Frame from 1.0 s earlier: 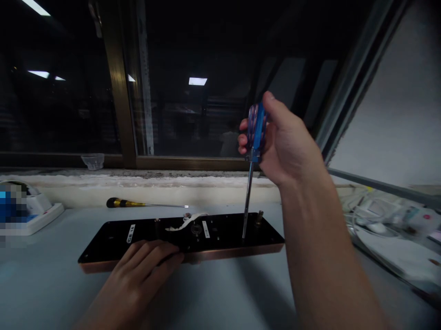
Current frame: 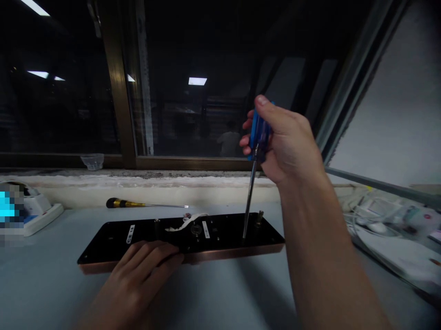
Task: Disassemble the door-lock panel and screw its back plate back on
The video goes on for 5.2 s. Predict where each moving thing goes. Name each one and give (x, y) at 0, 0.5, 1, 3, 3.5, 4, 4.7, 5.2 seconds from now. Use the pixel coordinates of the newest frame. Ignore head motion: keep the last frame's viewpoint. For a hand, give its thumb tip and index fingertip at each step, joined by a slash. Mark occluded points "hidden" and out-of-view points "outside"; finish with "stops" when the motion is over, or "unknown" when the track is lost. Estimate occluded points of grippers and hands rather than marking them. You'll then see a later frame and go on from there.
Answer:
blue-handled screwdriver: (255, 160) (253, 161) (252, 161) (277, 151) (266, 158) (259, 158) (322, 158) (310, 160)
left hand: (148, 275)/(183, 259) (149, 273)/(183, 259) (151, 274)/(183, 260) (160, 283)/(167, 297) (138, 298)/(159, 296) (161, 281)/(177, 274) (159, 272)/(179, 251) (152, 271)/(179, 250)
right hand: (255, 91)/(254, 117) (258, 89)/(254, 117) (268, 91)/(248, 121) (340, 72)/(293, 110) (311, 90)/(280, 123) (293, 88)/(268, 123) (383, 70)/(336, 113) (366, 66)/(313, 118)

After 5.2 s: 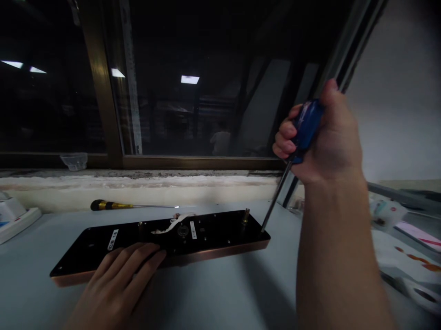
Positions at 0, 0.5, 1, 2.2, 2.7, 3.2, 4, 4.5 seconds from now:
blue-handled screwdriver: (292, 159) (294, 159) (291, 160) (287, 161) (286, 161) stops
right hand: (342, 67)/(294, 117) (339, 80)/(304, 120) (328, 86)/(297, 119) (291, 86)/(299, 107) (300, 80)/(299, 107) (291, 92)/(296, 106) (323, 61)/(293, 102) (296, 84)/(290, 111)

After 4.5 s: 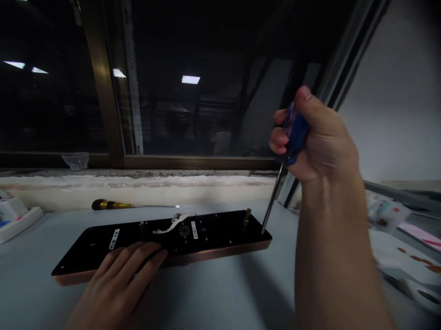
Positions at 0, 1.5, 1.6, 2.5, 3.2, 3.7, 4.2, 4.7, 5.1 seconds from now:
blue-handled screwdriver: (285, 161) (197, 170) (201, 167) (291, 146) (278, 154) stops
small black screw: (263, 234) (156, 277) (156, 277) hidden hidden hidden hidden hidden hidden
right hand: (299, 83)/(293, 111) (229, 98)/(204, 111) (229, 103)/(207, 112) (356, 90)/(313, 101) (318, 103)/(287, 112) (324, 103)/(293, 112) (334, 100)/(296, 110) (325, 100)/(291, 111) (327, 100)/(292, 111)

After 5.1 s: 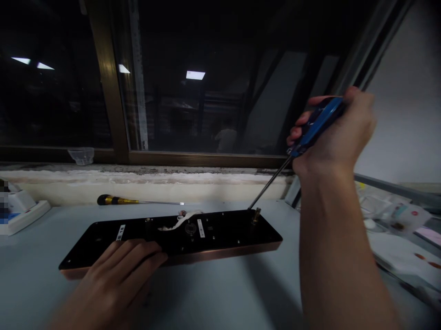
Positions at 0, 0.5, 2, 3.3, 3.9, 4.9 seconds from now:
blue-handled screwdriver: (298, 150) (298, 150) (290, 152) (273, 149) stops
right hand: (356, 89)/(313, 102) (356, 90)/(313, 103) (343, 83)/(301, 103) (311, 83)/(283, 106) (299, 90)/(278, 104) (295, 95)/(270, 110)

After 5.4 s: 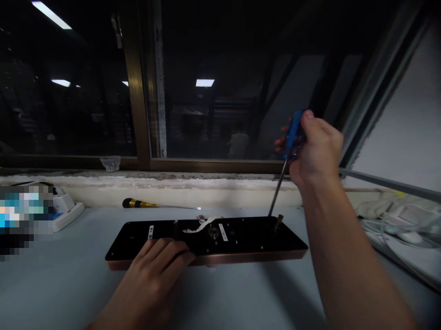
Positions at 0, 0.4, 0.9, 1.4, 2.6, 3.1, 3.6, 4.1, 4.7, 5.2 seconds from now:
blue-handled screwdriver: (287, 157) (290, 157) (289, 157) (290, 157) (290, 157) (287, 158) (286, 157) (294, 150) (244, 157) (233, 161)
small black screw: (269, 217) (270, 217) (270, 217) (270, 216) (270, 217) (270, 216) (270, 216) (265, 215) (201, 252) (191, 261)
left hand: (171, 266)/(195, 259) (173, 266)/(196, 258) (173, 265)/(195, 258) (174, 264)/(196, 258) (174, 265)/(196, 259) (173, 266)/(196, 259) (173, 264)/(196, 259) (173, 265)/(196, 258) (187, 271)/(189, 254) (186, 268)/(192, 277)
right hand: (306, 110)/(295, 123) (298, 112)/(308, 123) (295, 114)/(302, 124) (295, 116)/(305, 126) (298, 118)/(307, 126) (309, 117)/(299, 126) (292, 119)/(288, 128) (312, 109)/(302, 118) (278, 95)/(252, 113) (264, 98)/(236, 118)

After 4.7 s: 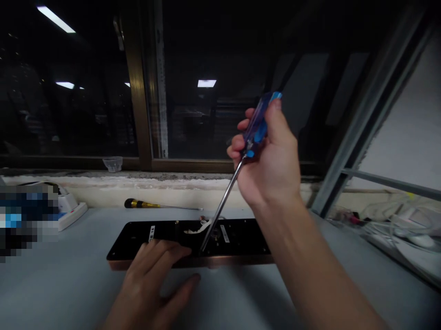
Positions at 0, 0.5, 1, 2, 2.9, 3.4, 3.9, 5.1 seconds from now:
blue-handled screwdriver: (245, 158) (234, 161) (314, 141) (279, 155) (258, 302) stops
black and copper door-lock panel: (209, 243) (209, 243) (209, 243) (209, 243) (209, 243) (210, 244) (207, 242) (207, 231)
small black screw: (201, 253) (191, 263) hidden hidden hidden hidden hidden hidden
left hand: (188, 273)/(189, 255) (186, 270)/(192, 279) (179, 298)/(180, 318) (162, 262)/(162, 222) (127, 232)/(138, 219) (132, 219)/(139, 222) unknown
right hand: (280, 94)/(253, 113) (264, 97)/(236, 118) (399, 46)/(312, 80) (253, 137)/(256, 145) (220, 313)/(208, 286) (297, 224)/(288, 223) (273, 221)/(272, 225) (263, 221)/(257, 218)

